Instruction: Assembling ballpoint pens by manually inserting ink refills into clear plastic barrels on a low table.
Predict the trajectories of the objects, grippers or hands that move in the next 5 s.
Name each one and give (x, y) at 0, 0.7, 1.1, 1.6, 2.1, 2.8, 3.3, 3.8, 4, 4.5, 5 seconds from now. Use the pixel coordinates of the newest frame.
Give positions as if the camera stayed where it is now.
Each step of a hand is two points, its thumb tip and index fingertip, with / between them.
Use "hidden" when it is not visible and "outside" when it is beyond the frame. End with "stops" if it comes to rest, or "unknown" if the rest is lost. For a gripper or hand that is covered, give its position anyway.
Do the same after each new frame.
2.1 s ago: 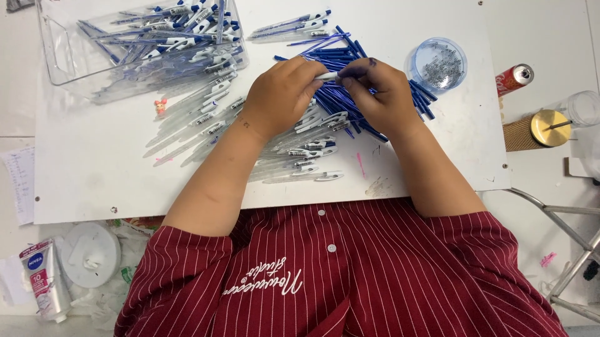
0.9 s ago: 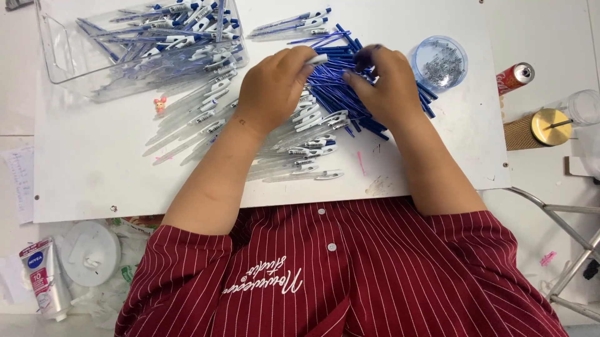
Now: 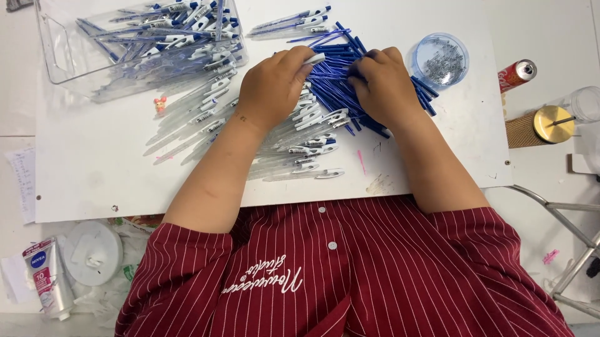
clear pen barrel with white clip: (314, 59) (308, 61) (307, 63) (306, 60) (309, 64) (309, 67) (312, 74) (299, 52) (301, 56) stops
thin blue ink refill: hidden (343, 56) (340, 56) (338, 56) (336, 60) (336, 61) (326, 72) hidden hidden hidden hidden
left hand: (309, 66)/(309, 56) (306, 69)/(326, 50) (308, 65)/(314, 57) (310, 62)/(310, 52) (311, 66)/(314, 60) (310, 67)/(313, 62) (316, 77)/(319, 66) (304, 54)/(302, 48) (306, 57)/(302, 51) (308, 61)/(307, 55) (306, 59)/(304, 49)
right hand: (354, 80)/(352, 73) (366, 58)/(362, 52) (370, 54)/(365, 50) (367, 57)/(362, 54) (364, 60)/(358, 58) (362, 61)/(355, 58) (341, 78)/(336, 70) (382, 60)/(384, 53) (379, 68)/(379, 67) (377, 72)/(378, 67) (400, 70)/(411, 64)

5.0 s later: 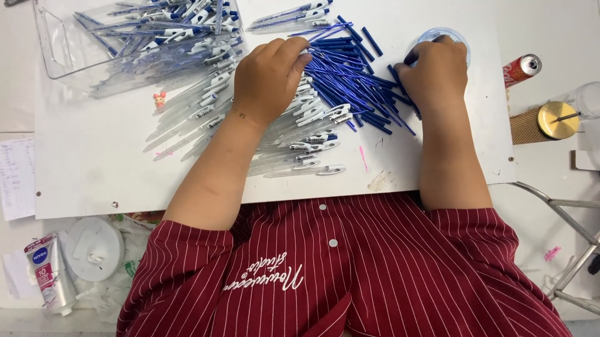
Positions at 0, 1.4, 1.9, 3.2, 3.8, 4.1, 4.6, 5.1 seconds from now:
clear pen barrel with white clip: (304, 52) (312, 54) (329, 71) (331, 81) (328, 69) (328, 74) (332, 82) hidden
short dark blue pen plunger: hidden (369, 51) (346, 64) (350, 80) (345, 66) (342, 72) (346, 80) hidden
left hand: (306, 54)/(304, 44) (308, 61)/(320, 36) (324, 79)/(337, 61) (329, 88)/(328, 77) (324, 77)/(326, 63) (325, 80)/(326, 69) (328, 86)/(330, 77) (249, 13)/(262, 2)
right hand: (401, 66)/(412, 59) (371, 56)/(367, 42) (357, 66)/(352, 58) (344, 84)/(350, 74) (357, 69)/(354, 61) (348, 78)/(345, 69) (347, 73)/(353, 87) (408, 24)/(416, 3)

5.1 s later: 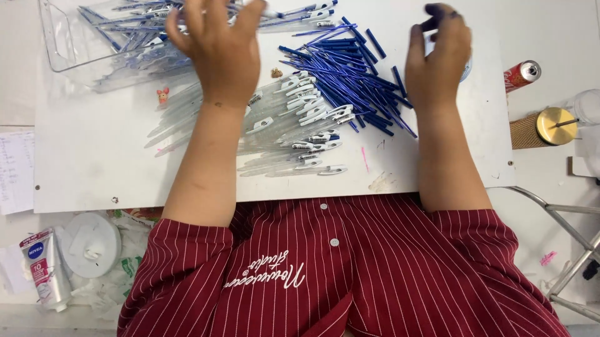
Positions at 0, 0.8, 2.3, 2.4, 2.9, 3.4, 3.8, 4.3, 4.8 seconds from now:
clear pen barrel with white clip: hidden hidden hidden hidden (297, 72) (300, 73) (301, 73) (304, 70) (324, 66)
left hand: (257, 14)/(270, 3) (310, 85)/(302, 70) (297, 78)/(301, 75) (297, 77)/(301, 76) (295, 72)/(289, 76) (298, 78)/(297, 75) (299, 77)/(297, 76) (301, 72)/(300, 69) (327, 67)/(325, 60)
right hand: (414, 28)/(422, 7) (408, 38)/(407, 37) (428, 56)/(433, 45) (429, 56)/(431, 45) (428, 58)/(428, 45) (424, 63)/(426, 47) (424, 64)/(427, 48) (428, 56)/(427, 40) (391, 49)/(396, 35)

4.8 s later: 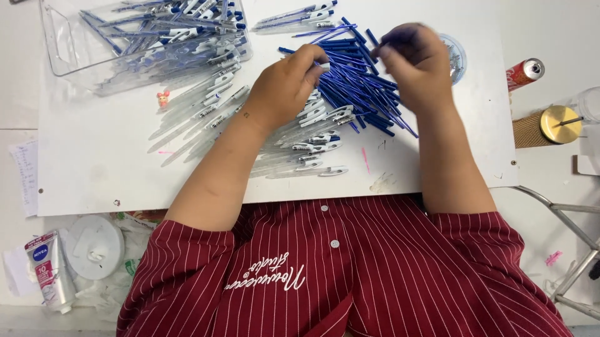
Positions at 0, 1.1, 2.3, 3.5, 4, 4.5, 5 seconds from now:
clear pen barrel with white clip: (320, 67) (327, 79) (315, 63) (307, 43) (322, 56) (325, 67) (334, 75)
short dark blue pen plunger: hidden hidden (374, 46) (385, 25) (350, 54) (349, 63) (351, 72)
left hand: (323, 69)/(321, 61) (325, 83)/(331, 75) (314, 65)/(321, 54) (304, 58)/(313, 41) (316, 64)/(326, 49) (311, 74)/(326, 41) (320, 83)/(334, 65)
right hand: (386, 50)/(391, 35) (341, 84)/(342, 74) (399, 44)/(388, 41) (388, 40)/(387, 33) (373, 56)/(369, 48) (365, 63)/(359, 57) (351, 73)/(350, 72)

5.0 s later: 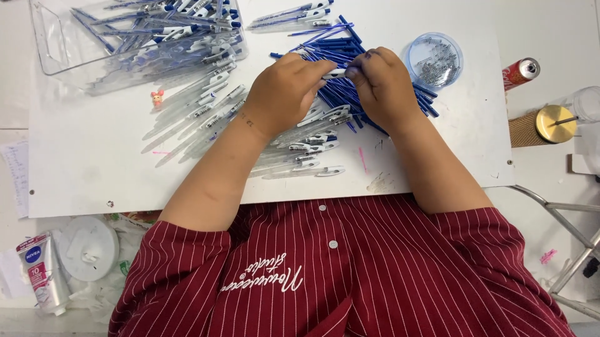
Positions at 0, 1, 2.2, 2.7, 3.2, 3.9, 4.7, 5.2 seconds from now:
clear pen barrel with white clip: hidden hidden hidden hidden hidden (308, 67) (310, 63) (307, 47)
left hand: (318, 81)/(333, 63) (315, 84)/(332, 68) (277, 109)/(290, 106) (285, 99)/(300, 94) (308, 112)/(301, 95) (306, 72)/(304, 66) (306, 63)/(309, 55) (301, 61)/(307, 42)

